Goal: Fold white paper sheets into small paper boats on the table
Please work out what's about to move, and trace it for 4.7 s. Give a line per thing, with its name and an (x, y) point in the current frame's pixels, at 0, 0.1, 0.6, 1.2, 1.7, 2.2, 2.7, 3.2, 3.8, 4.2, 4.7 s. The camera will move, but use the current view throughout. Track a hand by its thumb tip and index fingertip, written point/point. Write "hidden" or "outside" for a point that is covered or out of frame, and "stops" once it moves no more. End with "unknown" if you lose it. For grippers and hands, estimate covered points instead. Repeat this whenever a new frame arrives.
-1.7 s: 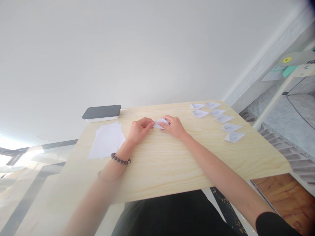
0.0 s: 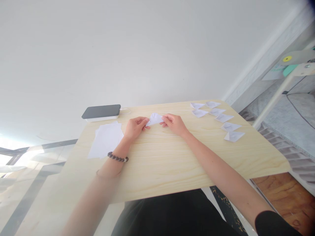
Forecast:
left hand: (149, 120)/(149, 121) (151, 121)/(150, 122) (152, 124)/(151, 121) (153, 124)/(152, 118) (153, 123)/(153, 124) (154, 124)/(151, 125) (154, 124)/(153, 125) (154, 125)/(152, 126) (154, 125)/(154, 126) (154, 124)/(154, 126) (153, 124)/(151, 125)

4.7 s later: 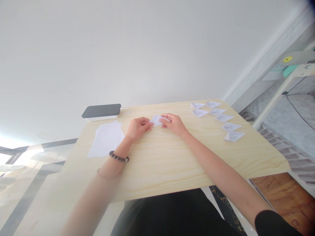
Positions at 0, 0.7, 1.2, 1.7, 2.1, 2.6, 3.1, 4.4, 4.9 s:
partly folded white paper boat: (157, 121) (156, 122) (156, 118) (159, 120) (157, 122) (155, 123) (152, 126) (152, 128) (153, 130)
left hand: (154, 124)/(151, 124) (156, 128)/(155, 117) (155, 125)/(153, 118) (155, 125)/(154, 117) (152, 119)/(154, 120) (150, 117)/(156, 123) (151, 119)/(153, 125) (152, 121)/(153, 126) (154, 122)/(155, 124)
right hand: (160, 120)/(160, 118) (162, 119)/(159, 119) (160, 122)/(158, 121) (162, 122)/(159, 122) (159, 124)/(160, 125) (157, 125)/(158, 124) (160, 123)/(156, 121) (161, 124)/(158, 123) (158, 125)/(158, 129)

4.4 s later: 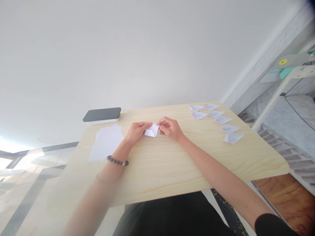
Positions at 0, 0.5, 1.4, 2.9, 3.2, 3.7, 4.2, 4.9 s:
left hand: (152, 124)/(153, 128) (153, 125)/(155, 126) (154, 128)/(155, 126) (157, 132)/(156, 132) (154, 128)/(155, 134) (156, 130)/(156, 134) (157, 134)/(156, 133) (157, 133)/(156, 130)

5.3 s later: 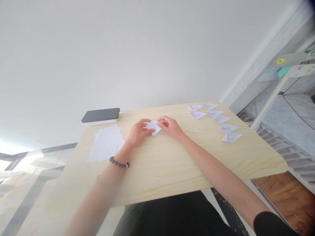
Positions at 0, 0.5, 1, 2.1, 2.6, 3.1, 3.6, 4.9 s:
left hand: (155, 130)/(152, 123) (156, 136)/(156, 130) (153, 132)/(155, 131) (152, 128)/(151, 124) (152, 129)/(152, 127) (153, 128)/(153, 124) (157, 129)/(156, 129) (151, 125)/(152, 128)
right hand: (159, 124)/(158, 123) (159, 133)/(157, 129) (159, 128)/(159, 129) (158, 125)/(159, 125) (156, 127)/(157, 125) (157, 128)/(158, 120) (157, 127)/(160, 130) (156, 129)/(157, 134)

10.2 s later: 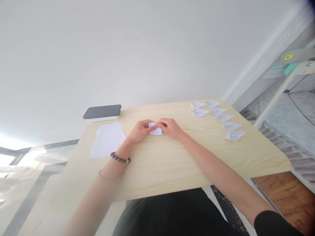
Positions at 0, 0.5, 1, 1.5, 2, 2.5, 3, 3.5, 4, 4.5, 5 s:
partly folded white paper boat: (156, 129) (155, 130) (153, 125) (152, 124) (152, 122) (154, 121) (155, 121) (155, 123) (155, 122) (155, 123) (155, 128)
left hand: (157, 126)/(158, 126) (154, 123)/(156, 126) (154, 122)/(154, 121) (153, 122)/(152, 119) (154, 122)/(152, 120) (149, 122)/(154, 119) (152, 123)/(155, 120) (150, 123)/(154, 122) (153, 123)/(155, 123) (153, 124)/(155, 124) (155, 131)/(156, 129)
right hand: (157, 124)/(161, 130) (157, 124)/(162, 129) (157, 126)/(164, 130) (156, 126)/(164, 130) (156, 126)/(163, 130) (157, 125)/(154, 117) (159, 121)/(157, 122) (158, 123)/(156, 123) (158, 123)/(157, 124) (158, 124)/(157, 125) (160, 129)/(157, 129)

